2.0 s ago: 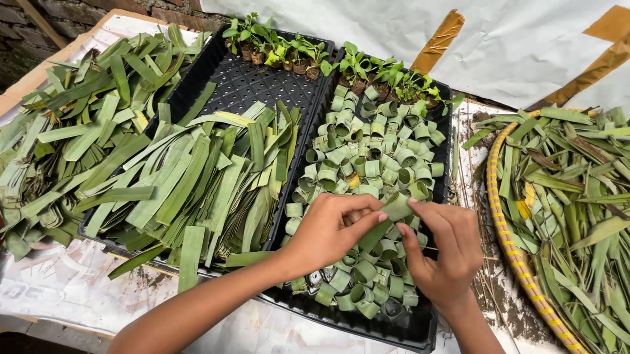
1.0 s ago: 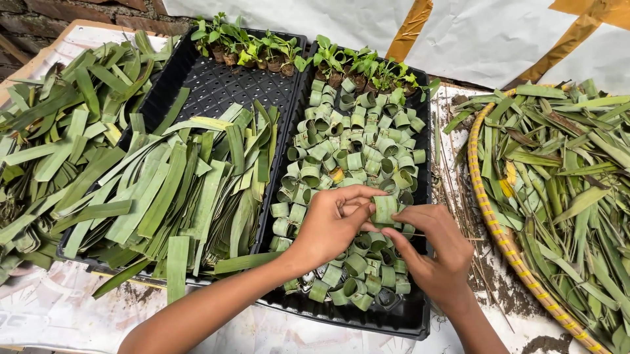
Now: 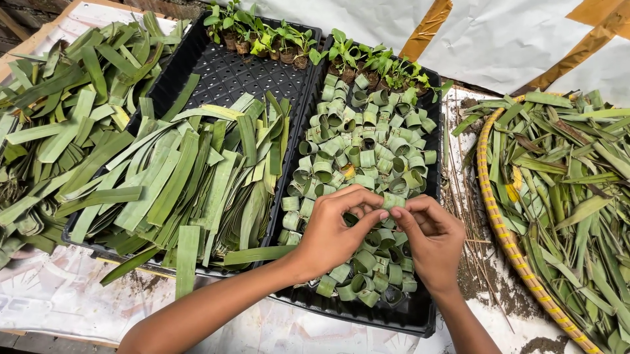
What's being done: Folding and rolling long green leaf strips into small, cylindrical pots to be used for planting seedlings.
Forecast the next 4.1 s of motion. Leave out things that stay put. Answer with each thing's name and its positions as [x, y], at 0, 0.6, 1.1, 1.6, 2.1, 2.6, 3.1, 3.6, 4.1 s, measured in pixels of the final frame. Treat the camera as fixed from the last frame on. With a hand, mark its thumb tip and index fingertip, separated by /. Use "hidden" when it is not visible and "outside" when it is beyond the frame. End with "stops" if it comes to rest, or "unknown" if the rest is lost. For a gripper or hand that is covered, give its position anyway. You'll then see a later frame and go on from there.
green leaf strip: [393, 202] [373, 188] [373, 180] [372, 187] [372, 193] [378, 196] [373, 201] [371, 200] [369, 199]
thin wooden stick: [472, 241] [472, 241] hidden hidden hidden [396, 210] [390, 209] [384, 209] [378, 208]
left hand: [386, 214]/[389, 207] [369, 194]/[370, 193] [365, 190]/[367, 182] [366, 192]/[366, 188] [365, 200]/[365, 194] [370, 194]/[377, 199] [368, 192]/[372, 197] [365, 191]/[369, 197] [362, 191]/[367, 202]
right hand: [394, 212]/[395, 211] [399, 234]/[404, 225] [414, 226]/[409, 218] [385, 212]/[379, 204] [379, 214]/[376, 208] [389, 216]/[388, 206] [390, 209]/[389, 210] [386, 209]/[383, 208] [384, 211]/[380, 208]

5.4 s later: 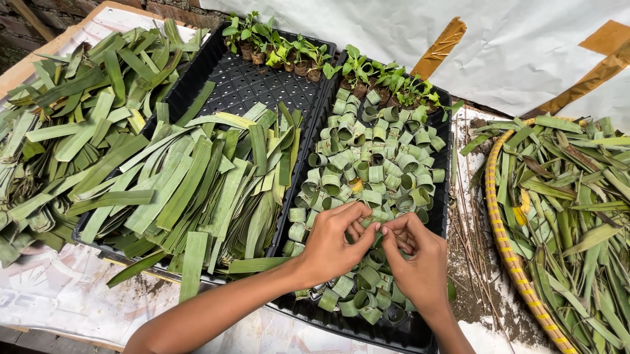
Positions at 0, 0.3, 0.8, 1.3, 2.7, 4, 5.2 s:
green leaf strip: hidden hidden hidden hidden hidden [263, 188] [249, 191]
thin wooden stick: hidden hidden hidden [420, 232] hidden [433, 240] [433, 240]
left hand: [375, 227]/[376, 224] [380, 231]/[375, 227] [381, 225]/[378, 226] [378, 219]/[381, 221] [360, 206]/[369, 201] [248, 203]/[257, 183] [236, 214]/[243, 197]
right hand: [384, 232]/[385, 239] [385, 235]/[386, 243] [390, 231]/[390, 233] [409, 233]/[409, 229] [401, 211]/[399, 211] [275, 181]/[264, 172] [256, 183]/[250, 177]

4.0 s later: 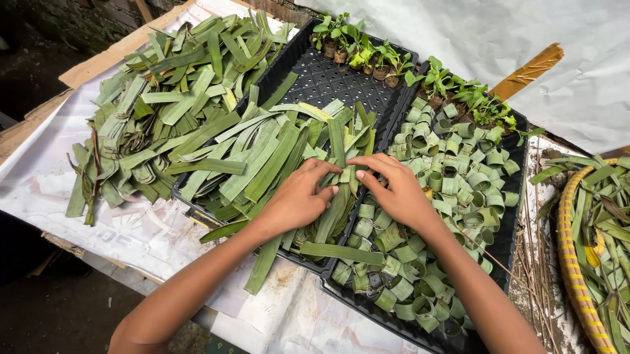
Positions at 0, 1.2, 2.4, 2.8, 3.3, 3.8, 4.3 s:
green leaf strip: [346, 177] [327, 178] [450, 225] [500, 228] [467, 218] [470, 213] [456, 215]
left hand: [332, 189]/[339, 172] [312, 198]/[319, 183] [425, 234]/[437, 223] [483, 239]/[486, 236] [468, 216]/[470, 210] [466, 214]/[468, 215] [452, 204]/[461, 204]
right hand: [360, 172]/[349, 162] [335, 172]/[330, 165] [485, 203]/[479, 203] [552, 215]/[550, 189] [506, 214]/[502, 210] [491, 223]/[494, 205] [471, 222]/[479, 207]

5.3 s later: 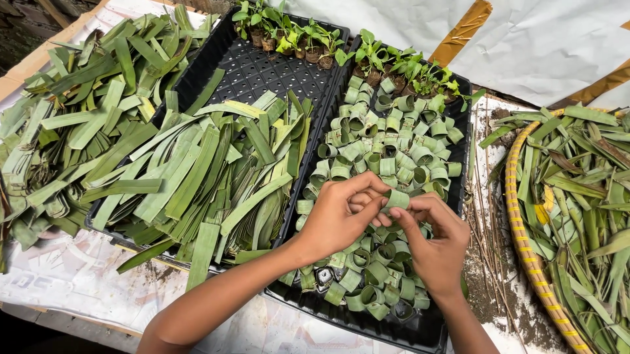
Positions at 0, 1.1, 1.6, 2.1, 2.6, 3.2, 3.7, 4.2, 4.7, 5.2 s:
green leaf strip: [397, 201] [398, 188] [404, 196] [403, 198] [398, 200] [395, 199] [395, 200] [394, 199] [391, 200] [389, 204]
thin wooden stick: [441, 235] [441, 235] [441, 235] [441, 235] [424, 228] [400, 218] [427, 227] [457, 238] [490, 250] [474, 256]
right hand: [393, 212]/[397, 205] [454, 309]/[453, 286] unknown

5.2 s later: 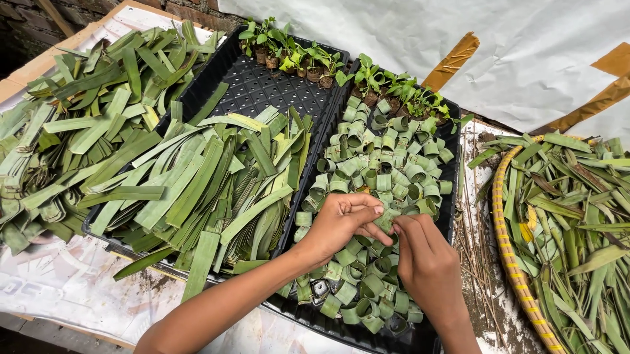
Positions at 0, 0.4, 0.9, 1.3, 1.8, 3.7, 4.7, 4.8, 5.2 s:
green leaf strip: hidden hidden hidden hidden hidden hidden [230, 151] [237, 149] [277, 183]
thin wooden stick: [468, 271] [418, 239] [414, 234] [410, 231] [406, 227] hidden hidden hidden hidden
left hand: [383, 210]/[387, 217] [390, 220]/[392, 218] [387, 228]/[387, 220] [389, 228]/[391, 225] [390, 216]/[391, 220] outside [197, 185]/[205, 170] [207, 176]/[214, 156] [251, 185]/[260, 184]
right hand: [402, 228]/[396, 225] [402, 227]/[396, 224] [397, 230]/[392, 231] [396, 230]/[393, 229] [412, 234]/[408, 231] [346, 202]/[344, 199] [269, 156]/[265, 152] [274, 153]/[270, 148] [309, 173]/[306, 162]

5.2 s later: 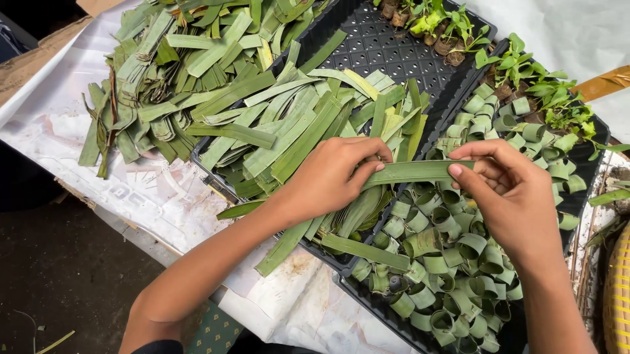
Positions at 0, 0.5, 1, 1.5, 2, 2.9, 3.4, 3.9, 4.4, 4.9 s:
green leaf strip: [417, 172] [393, 136] hidden hidden hidden hidden hidden hidden hidden hidden
green leaf strip: hidden hidden hidden hidden hidden [379, 191] [396, 186] [366, 154] [400, 168] [524, 255]
left hand: [380, 164]/[390, 165] [332, 142]/[346, 133] [337, 171]/[354, 162] [328, 171]/[341, 163] [332, 178]/[344, 169] [371, 193]/[381, 189] [383, 192]/[394, 186] [340, 136]/[350, 137] [362, 160]/[355, 159] [470, 227]/[467, 227]
right hand: [451, 169]/[451, 156] [372, 187]/[370, 180] [392, 161]/[395, 149] [352, 211]/[359, 217] [356, 223]/[355, 222] [386, 189]/[382, 193] [401, 177]/[402, 179] [391, 186]/[389, 181] [446, 187]/[431, 183] [553, 279]/[572, 264]

